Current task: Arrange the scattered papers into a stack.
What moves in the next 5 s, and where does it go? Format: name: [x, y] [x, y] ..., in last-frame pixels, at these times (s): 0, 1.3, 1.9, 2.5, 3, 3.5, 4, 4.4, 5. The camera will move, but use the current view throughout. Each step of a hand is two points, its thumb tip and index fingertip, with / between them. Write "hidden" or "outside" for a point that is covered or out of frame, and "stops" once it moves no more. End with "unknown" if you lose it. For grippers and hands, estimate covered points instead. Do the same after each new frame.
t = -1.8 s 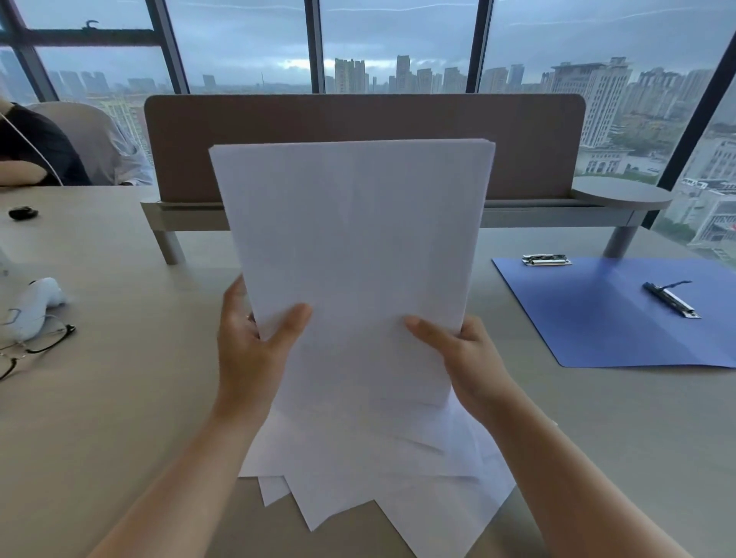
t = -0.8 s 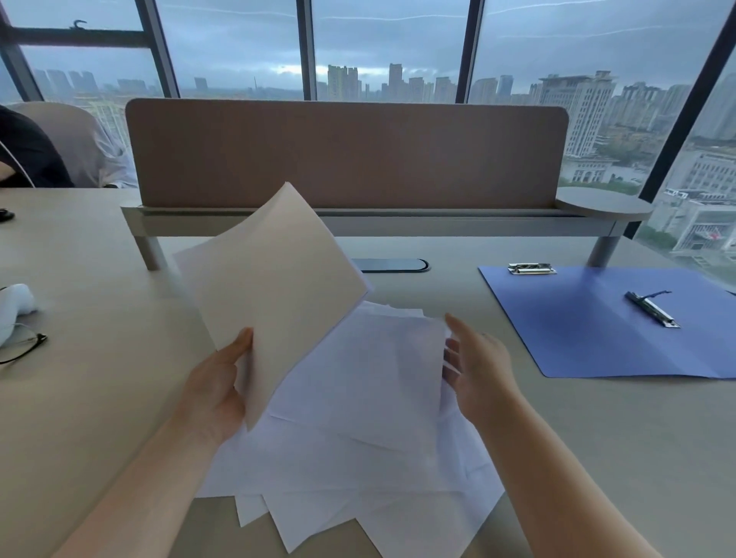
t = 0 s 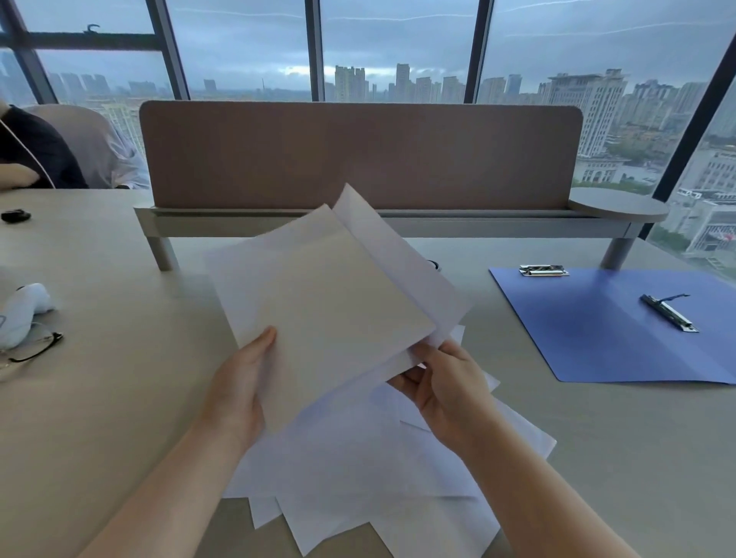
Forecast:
stack of white papers: [316, 305] [287, 310] [276, 305] [264, 300] [269, 286] [258, 285] [259, 289] [262, 296] [266, 297]
bunch of loose white sheets: hidden [330, 401] [330, 401] [322, 393] [325, 394] [325, 379] [345, 402] [353, 390] [331, 390]
left hand: [279, 330]/[296, 324] [283, 342]/[281, 335] unknown
right hand: [408, 348]/[397, 330] [393, 372]/[415, 337] [361, 438]/[389, 360] [343, 372]/[385, 312] [353, 364]/[395, 312] [354, 357]/[389, 323] [415, 350]/[420, 352] [449, 338]/[447, 345] [372, 369]/[369, 373]

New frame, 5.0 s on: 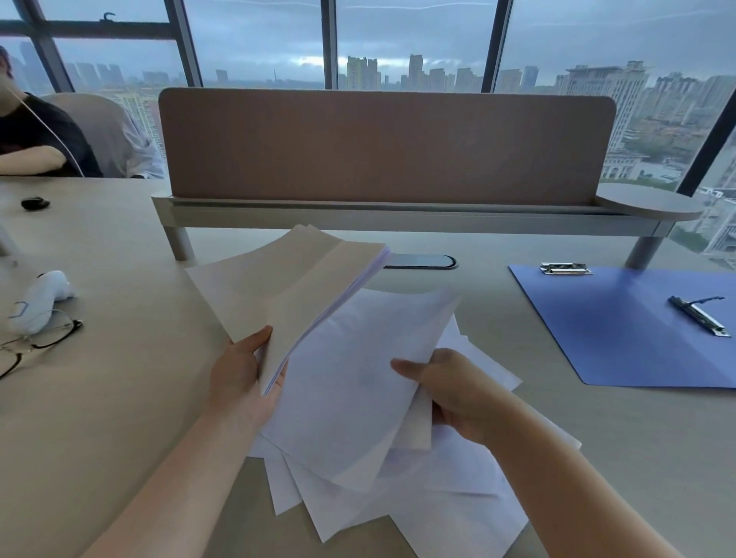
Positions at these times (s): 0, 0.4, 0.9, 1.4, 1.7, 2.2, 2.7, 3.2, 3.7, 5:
stack of white papers: [285, 290] [318, 287] [361, 337] [369, 276] [389, 272] [388, 283] [282, 272] [311, 286] [320, 301] [363, 369]
loose white sheet: hidden hidden hidden hidden hidden hidden [371, 408] [363, 424] [401, 390] hidden
left hand: [277, 328]/[267, 314] [280, 324]/[282, 305] [314, 349]/[322, 327] [304, 299]/[309, 286] [323, 291]/[268, 245] [347, 321]/[351, 309] [286, 317]/[296, 317] [295, 323]/[308, 323] [312, 335]/[325, 328] [317, 357]/[323, 332]
right hand: [393, 366]/[389, 369] [420, 358]/[429, 378] [442, 355]/[419, 346] [470, 266]/[435, 284] [459, 284]/[448, 275] [436, 304]/[429, 314] [414, 383]/[455, 336] [407, 394]/[423, 306] [443, 328]/[470, 325] [441, 335]/[428, 336]

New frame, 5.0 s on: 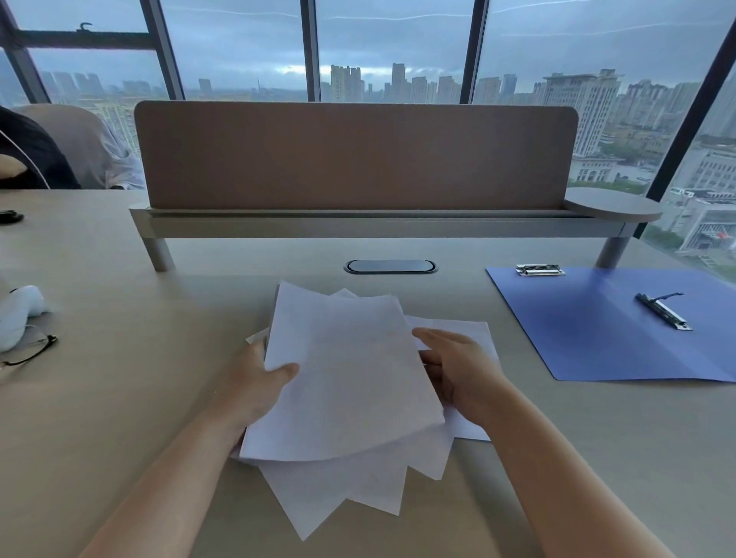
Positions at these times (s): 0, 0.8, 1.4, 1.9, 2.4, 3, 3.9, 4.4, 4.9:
stack of white papers: [343, 374] [306, 309] [310, 308] [290, 301] [306, 313] [325, 310] [378, 354] [391, 358] [372, 302]
loose white sheet: hidden [365, 385] [372, 390] [345, 391] hidden hidden hidden hidden hidden
loose white sheet: [311, 483] [311, 483] [311, 483] [311, 483] [311, 483] [341, 452] hidden hidden hidden
left hand: [297, 364]/[302, 339] [278, 343]/[279, 340] [282, 340]/[282, 330] [268, 335]/[272, 328] [273, 340]/[272, 327] [291, 346]/[292, 330] [325, 352]/[336, 334] [331, 352]/[342, 336] [312, 331]/[329, 319]
right hand: [417, 337]/[405, 339] [383, 394]/[435, 331] [398, 367]/[437, 326] [408, 378]/[406, 388] [456, 368]/[455, 381] [413, 383]/[406, 368] [455, 324]/[441, 344] [463, 308]/[441, 322] [428, 333]/[419, 333]

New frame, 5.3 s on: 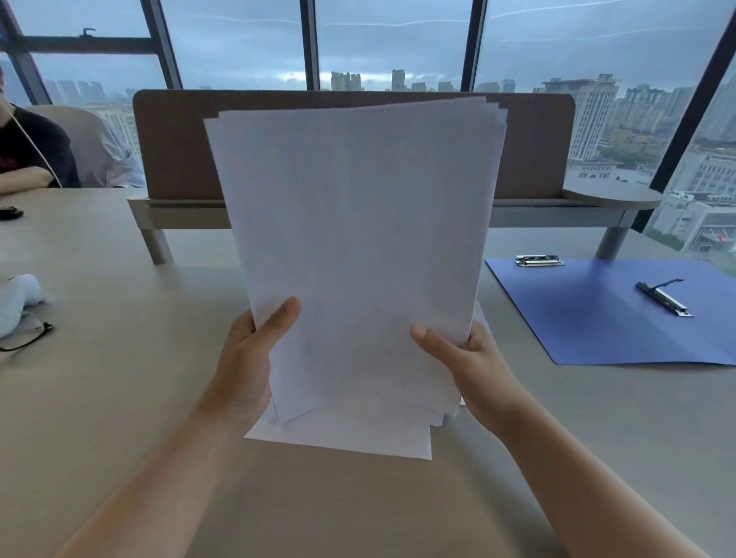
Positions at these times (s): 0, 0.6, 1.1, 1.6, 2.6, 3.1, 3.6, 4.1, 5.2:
stack of white papers: [360, 265] [259, 260] [273, 281] [276, 274] [286, 283] [300, 289] [312, 294] [314, 294] [340, 314]
loose white sheet: hidden [355, 353] [350, 351] [341, 353] [343, 380] [351, 381] [362, 377] [358, 371] hidden
left hand: [311, 303]/[320, 296] [260, 305]/[267, 308] [271, 316]/[273, 319] [273, 313]/[275, 318] [278, 316]/[289, 319] [296, 320]/[312, 328] [302, 324]/[318, 326] [302, 323]/[315, 335] [297, 327]/[268, 289]
right hand: [411, 329]/[401, 320] [406, 329]/[408, 334] [378, 360]/[410, 329] [377, 337]/[425, 314] [430, 304]/[438, 317] [400, 340]/[423, 329] [414, 314]/[435, 304] [403, 356]/[396, 347] [424, 315]/[403, 313]

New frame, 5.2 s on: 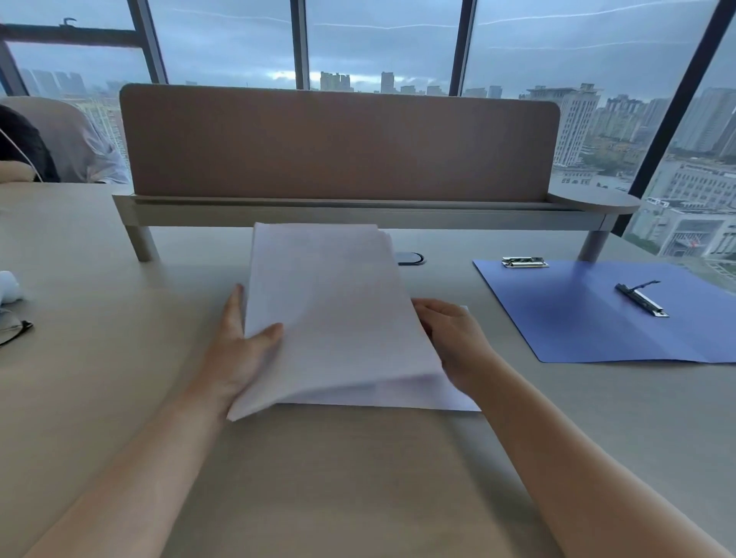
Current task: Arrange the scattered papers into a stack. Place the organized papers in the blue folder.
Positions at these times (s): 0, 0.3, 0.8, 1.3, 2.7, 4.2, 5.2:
stack of white papers: [331, 313] [279, 284] [311, 291] [349, 345] [366, 228] [381, 291] [382, 294]
loose white sheet: [397, 391] [377, 356] [389, 380] [352, 409] hidden hidden hidden
left hand: [288, 326]/[259, 288] [256, 316]/[257, 321] [271, 317]/[272, 309] [299, 347]/[308, 335] [284, 230]/[294, 213] [284, 149]/[312, 83] [325, 284]/[339, 259]
right hand: [414, 314]/[394, 312] [388, 335]/[415, 302] [414, 327]/[423, 328] [429, 361]/[412, 359] [453, 245]/[442, 229] [482, 192]/[463, 128] [452, 273]/[429, 274]

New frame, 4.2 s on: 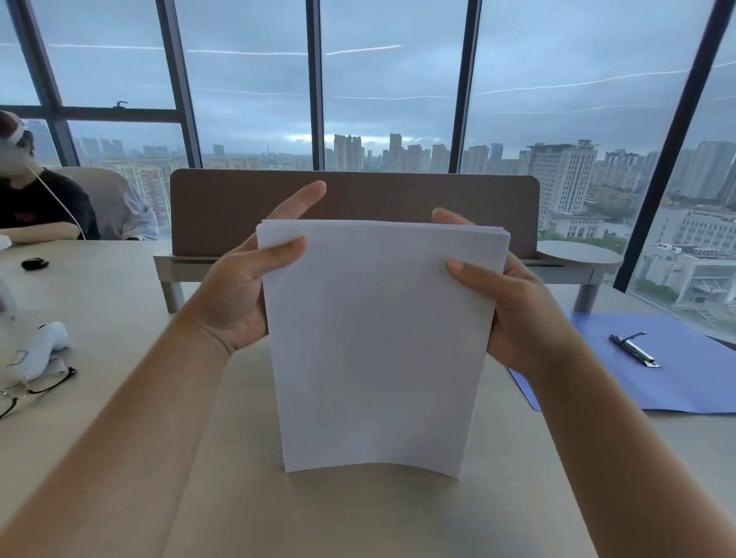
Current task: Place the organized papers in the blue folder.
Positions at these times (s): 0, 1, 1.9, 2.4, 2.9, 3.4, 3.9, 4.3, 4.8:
stack of white papers: [377, 345] [379, 347] [378, 327] [374, 333] [355, 352] [364, 350] [323, 327] [331, 335] [343, 335]
blue folder with metal clips: [621, 360] [621, 360] [621, 360] [621, 360] [621, 360] [536, 387] [437, 413] [426, 419] [305, 429]
left hand: [306, 240]/[327, 195] [334, 340]/[345, 318] [338, 385]/[349, 373] [351, 382]/[347, 374] [331, 391]/[340, 386] [341, 384]/[345, 379] [296, 366]/[309, 361] [305, 371]/[314, 363] [311, 375]/[318, 368]
right hand: [452, 270]/[436, 224] [435, 330]/[417, 330] [411, 390]/[403, 388] [416, 396]/[412, 384] [502, 377]/[528, 377] [385, 414]/[386, 401] [320, 423]/[314, 407] [403, 387]/[432, 375] [338, 402]/[337, 394]

